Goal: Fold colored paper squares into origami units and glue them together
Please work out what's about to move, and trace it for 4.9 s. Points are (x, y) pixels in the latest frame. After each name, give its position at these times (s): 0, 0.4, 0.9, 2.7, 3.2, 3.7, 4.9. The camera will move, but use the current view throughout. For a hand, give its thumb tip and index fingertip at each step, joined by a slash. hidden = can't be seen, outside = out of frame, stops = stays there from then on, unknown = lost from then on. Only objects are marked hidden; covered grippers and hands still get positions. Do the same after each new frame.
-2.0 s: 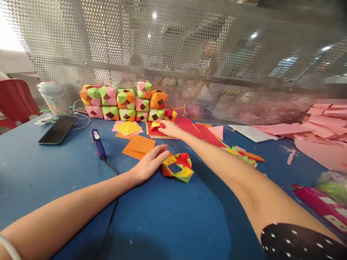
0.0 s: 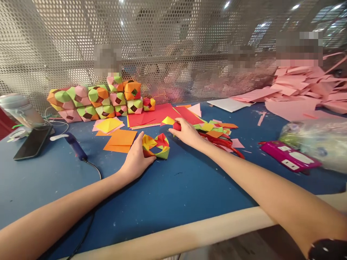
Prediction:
multicolored origami ring: (156, 147) (158, 136) (159, 133) stops
orange paper square: (123, 138) (123, 138) (122, 138) (143, 157) (140, 154) (118, 145) (119, 144)
left hand: (155, 157)/(144, 133) (156, 145)/(148, 126) (132, 143)/(137, 130) unknown
right hand: (170, 130)/(172, 121) (173, 122)/(173, 118) (153, 160)/(147, 153) (160, 152)/(154, 154) (150, 164)/(151, 166) (125, 155)/(127, 156) (113, 121)/(115, 125)

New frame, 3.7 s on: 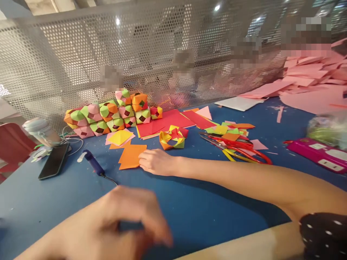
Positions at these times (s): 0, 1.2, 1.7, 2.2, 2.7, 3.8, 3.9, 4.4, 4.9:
yellow paper square: (120, 137) (124, 140) (137, 141) (147, 164) (156, 166) (171, 179) (171, 181) (171, 184) (169, 186)
left hand: (147, 225)/(161, 233) (149, 170)/(146, 169) (135, 159)/(135, 158) (142, 156)/(139, 148) (150, 160)/(148, 155) (154, 176)/(160, 165) (152, 175)/(159, 167) (154, 174)/(159, 170) (148, 174)/(154, 178)
right hand: (142, 167)/(144, 167) (126, 133)/(128, 137) (146, 125)/(149, 128) (164, 160)/(160, 164) (198, 143)/(198, 141) (176, 171)/(172, 167) (178, 172)/(177, 174) (179, 176)/(175, 180) (177, 191)/(173, 193)

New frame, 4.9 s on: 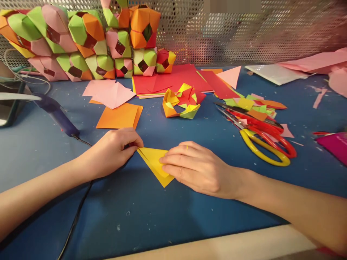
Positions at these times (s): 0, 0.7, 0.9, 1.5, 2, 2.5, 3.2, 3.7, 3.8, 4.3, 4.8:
yellow paper square: (160, 163) (160, 164) (160, 164) (160, 164) (160, 164) (160, 163) (163, 162) (169, 164) (170, 164) (162, 159) (165, 163)
left hand: (135, 145)/(142, 151) (134, 146)/(141, 152) (135, 146)/(140, 152) (136, 148)/(141, 154) (136, 148)/(140, 153) (132, 144)/(140, 148) (163, 176)/(154, 180) (160, 178)/(157, 181) (162, 180)/(163, 180) (166, 183)/(176, 171) (159, 174)/(150, 156)
right hand: (171, 173)/(165, 173) (175, 178)/(165, 177) (177, 180)/(166, 178) (178, 183)/(168, 180) (180, 183)/(167, 180) (181, 184)/(165, 180) (179, 188)/(164, 183) (205, 169)/(199, 171) (205, 164)/(198, 165) (180, 181)/(168, 155) (181, 190)/(190, 150)

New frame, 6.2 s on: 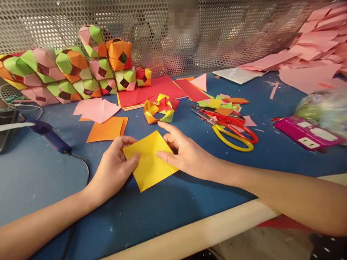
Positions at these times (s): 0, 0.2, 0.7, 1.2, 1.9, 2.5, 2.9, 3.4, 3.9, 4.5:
yellow paper square: (151, 160) (152, 160) (155, 160) (155, 163) (153, 175) (151, 170) stops
left hand: (139, 154)/(135, 145) (138, 153)/(136, 151) (135, 155)/(139, 154) (132, 158)/(139, 151) (128, 162)/(139, 158) (127, 159)/(137, 157) (128, 159)/(136, 161) (130, 159)/(136, 161) (138, 168)/(135, 162) (136, 167)/(135, 163)

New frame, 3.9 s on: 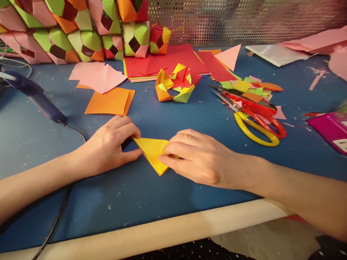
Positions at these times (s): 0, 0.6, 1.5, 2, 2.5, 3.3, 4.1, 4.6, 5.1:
yellow paper square: (155, 153) (155, 153) (157, 153) (159, 151) (156, 152) (161, 153) (163, 157) (161, 156) (163, 153)
left hand: (141, 148)/(138, 141) (139, 147)/(137, 142) (132, 137)/(137, 141) (147, 164)/(152, 165) unknown
right hand: (169, 160)/(166, 162) (173, 165)/(166, 165) (174, 171)/(168, 172) (174, 171)/(168, 171) (174, 173)/(164, 171) (183, 174)/(175, 177) (179, 154)/(157, 145) (190, 162)/(173, 157) (205, 158)/(200, 164)

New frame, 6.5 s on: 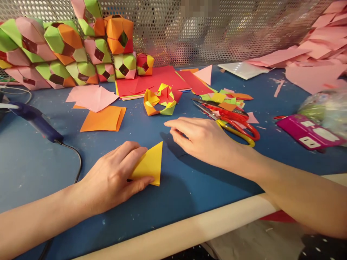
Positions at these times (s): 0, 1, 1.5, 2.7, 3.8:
yellow paper square: (149, 166) (154, 160) (142, 152) (147, 146) (150, 164)
left hand: (148, 177)/(148, 153) (146, 178)/(152, 169) (142, 165)/(151, 137) (134, 139)/(131, 139) (131, 155)/(142, 153)
right hand: (174, 131)/(165, 128) (168, 148)/(157, 141) (159, 154)/(150, 145) (156, 146)/(155, 140) (159, 151)/(145, 148)

